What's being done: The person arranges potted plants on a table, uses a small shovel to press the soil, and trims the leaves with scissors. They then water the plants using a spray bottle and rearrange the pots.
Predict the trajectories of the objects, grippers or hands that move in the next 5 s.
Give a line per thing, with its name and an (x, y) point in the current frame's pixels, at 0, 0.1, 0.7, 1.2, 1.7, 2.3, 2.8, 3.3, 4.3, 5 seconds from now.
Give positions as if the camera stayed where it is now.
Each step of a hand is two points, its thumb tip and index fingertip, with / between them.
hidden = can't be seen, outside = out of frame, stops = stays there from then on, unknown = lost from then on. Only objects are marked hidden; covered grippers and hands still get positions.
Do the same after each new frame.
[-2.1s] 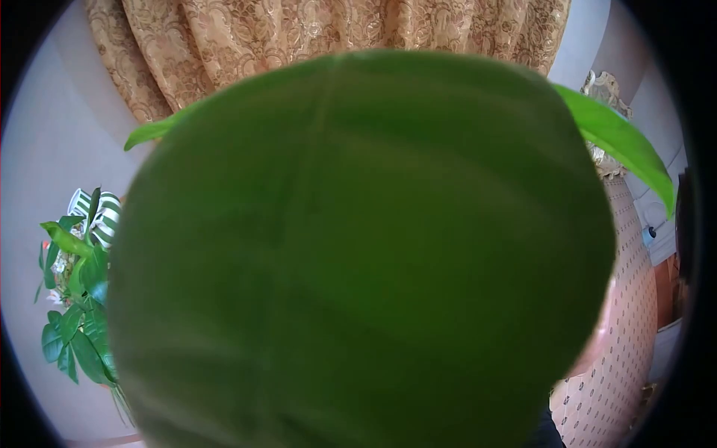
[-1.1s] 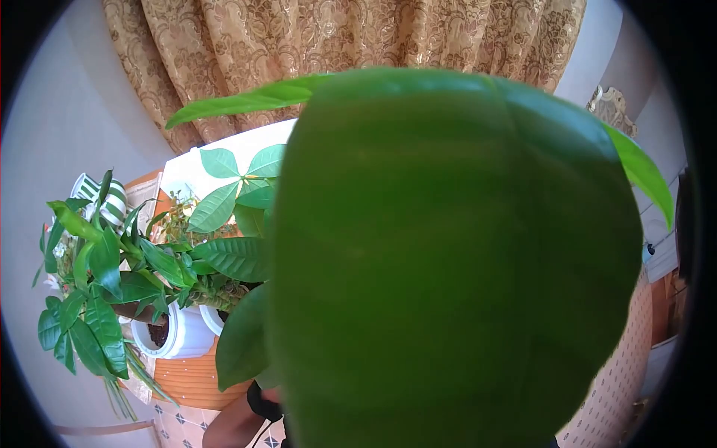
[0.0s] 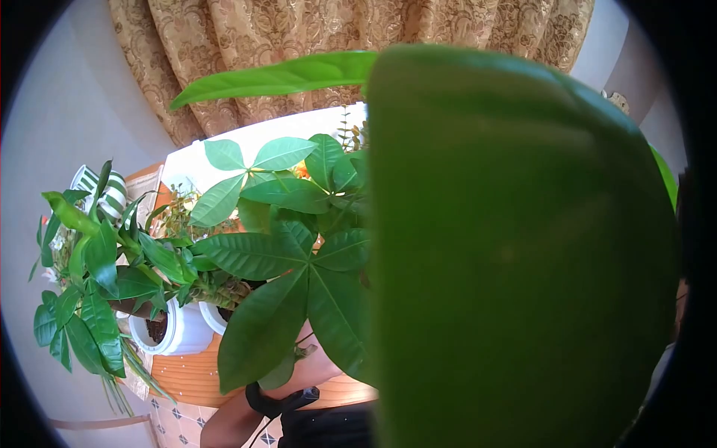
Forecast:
small wooden-handled shovel: hidden hidden hidden (474, 298) (460, 290) (464, 284) (463, 285) (460, 294) (465, 278) (464, 270)
right hand: (480, 304)/(501, 281) (476, 306)/(497, 283) (486, 307)/(505, 283) (499, 301)/(522, 277) (467, 294)/(490, 281) (470, 289)/(495, 277) (475, 296)/(501, 273) (482, 301)/(512, 282) (481, 291)/(496, 261) (474, 291)/(498, 257)

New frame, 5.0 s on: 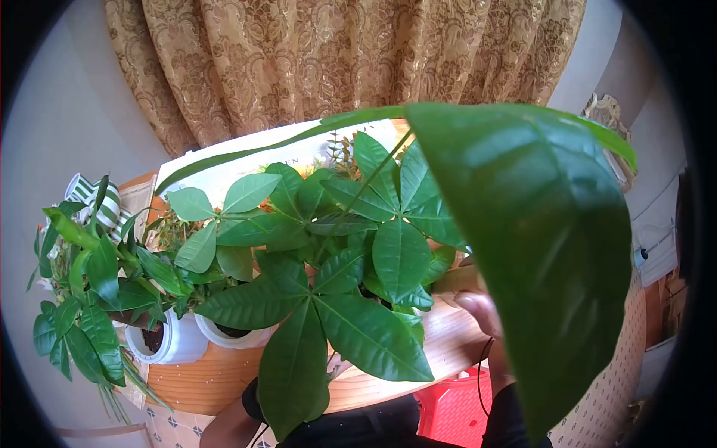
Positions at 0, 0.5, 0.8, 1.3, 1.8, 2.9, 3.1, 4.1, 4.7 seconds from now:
small wooden-handled shovel: (448, 282) (447, 283) (446, 287) (449, 287) (449, 286) (448, 285) (448, 291) (445, 306) (446, 282)
right hand: (458, 301)/(480, 269) (459, 300)/(480, 273) (465, 304)/(487, 277) (462, 301)/(482, 274) (464, 297)/(482, 270) (460, 296)/(474, 271) (459, 303)/(476, 279) (450, 309)/(481, 291) (446, 286)/(473, 278)

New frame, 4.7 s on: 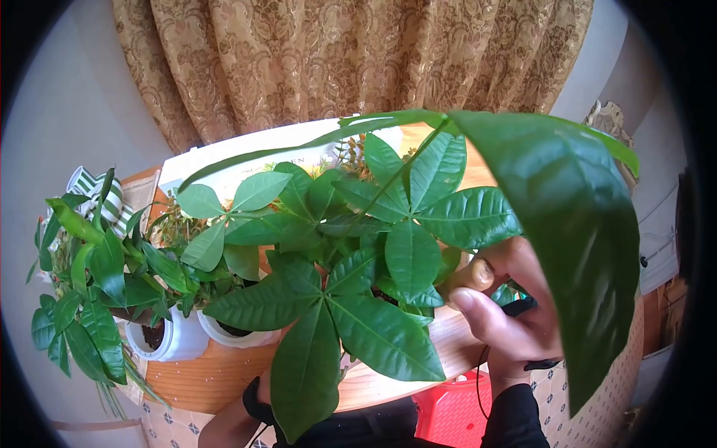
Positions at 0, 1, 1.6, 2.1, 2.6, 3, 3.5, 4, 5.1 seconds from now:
tall money tree in white pot: hidden hidden hidden hidden (358, 267) (358, 268) (355, 265) (361, 255) (312, 246)
small wooden-handled shovel: (455, 283) (456, 284) (456, 283) (457, 277) (475, 285) (469, 289) (472, 283) (482, 266) (472, 243)
right hand: (454, 287)/(481, 280) (462, 279)/(492, 272) (468, 279)/(491, 269) (475, 275)/(492, 259) (520, 276)/(544, 246) (482, 286)/(510, 275) (484, 277)/(511, 271) (499, 261)/(525, 258) (474, 257)/(496, 250)

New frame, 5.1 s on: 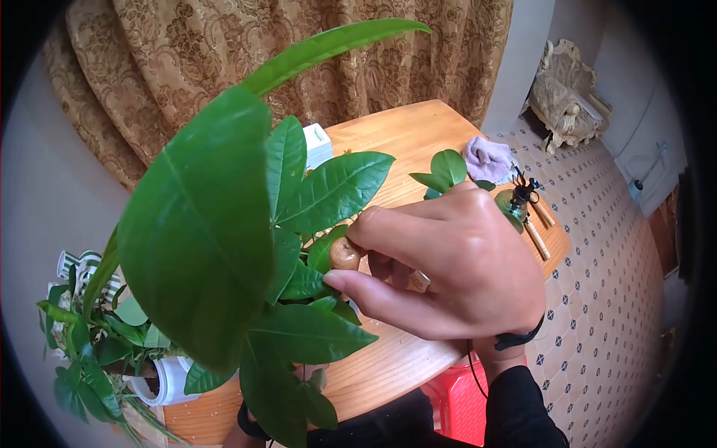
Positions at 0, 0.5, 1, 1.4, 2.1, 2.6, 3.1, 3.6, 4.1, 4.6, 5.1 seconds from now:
tall money tree in white pot: (269, 274) (272, 276) (271, 277) (271, 272) (286, 262) (291, 263) (292, 263) (294, 263) (294, 283) (294, 276) (282, 287)
small wooden-handled shovel: (343, 262) (353, 267) (358, 250) (369, 218) hidden hidden hidden hidden (332, 238) (361, 263) hidden
left hand: (315, 377)/(315, 362) (291, 357)/(301, 347) (278, 348)/(296, 342) (289, 354)/(305, 346) (314, 368)/(321, 354) (313, 364)/(322, 352) (310, 367)/(321, 356) (310, 364)/(325, 356) (303, 351)/(320, 341) (294, 355)/(311, 342) (320, 348)/(321, 325)
right hand: (350, 276)/(378, 262) (361, 266)/(388, 253) (382, 239)/(392, 214) (381, 243)/(372, 218) (380, 267)/(409, 223) (387, 283)/(393, 228) (377, 271)/(385, 225) (386, 255)/(384, 218) (354, 236)/(348, 212) (413, 227)/(431, 196) (397, 283)/(392, 243)

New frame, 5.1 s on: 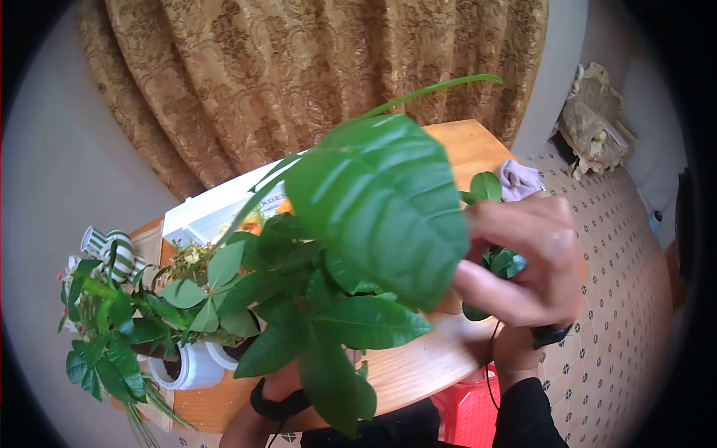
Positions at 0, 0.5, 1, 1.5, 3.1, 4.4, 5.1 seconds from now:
tall money tree in white pot: (325, 286) (319, 281) (328, 278) (338, 277) (325, 263) stops
small wooden-handled shovel: hidden hidden hidden (419, 258) (424, 243) (430, 241) (440, 220)
left hand: (355, 346)/(357, 325) (362, 347)/(354, 313) (370, 346)/(358, 310) (352, 355)/(353, 324) (388, 340)/(369, 309) (369, 329)/(358, 307) (387, 330)/(369, 311)
right hand: (455, 281)/(454, 248) (438, 268)/(425, 244) (443, 265)/(432, 242) (438, 249)/(456, 241) (457, 235)/(457, 218) (468, 227)/(468, 211) (471, 234)/(452, 212)

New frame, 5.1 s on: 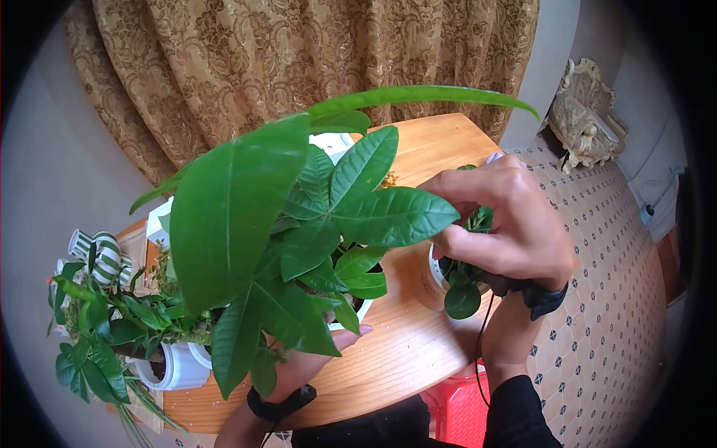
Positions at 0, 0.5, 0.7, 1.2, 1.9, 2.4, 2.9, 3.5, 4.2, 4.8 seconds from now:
small wooden-handled shovel: (412, 215) (420, 200) (426, 202) (420, 203) (417, 212) (413, 212) (407, 211) (413, 216) (398, 353) (495, 297)
left hand: (366, 328)/(347, 310) (358, 330)/(336, 297) (354, 333)/(333, 299) (355, 335)/(333, 300) (361, 337)/(324, 280) (352, 331)/(313, 271) (350, 334)/(316, 275) (353, 330)/(313, 273) (356, 322)/(342, 303) (365, 340)/(332, 292)
right hand: (447, 231)/(426, 207) (439, 230)/(419, 202) (440, 225)/(419, 195) (436, 222)/(409, 192) (425, 243)/(409, 204) (429, 237)/(404, 201) (421, 233)/(396, 200) (443, 234)/(427, 198) (445, 430)/(473, 353) (560, 336)/(579, 271)

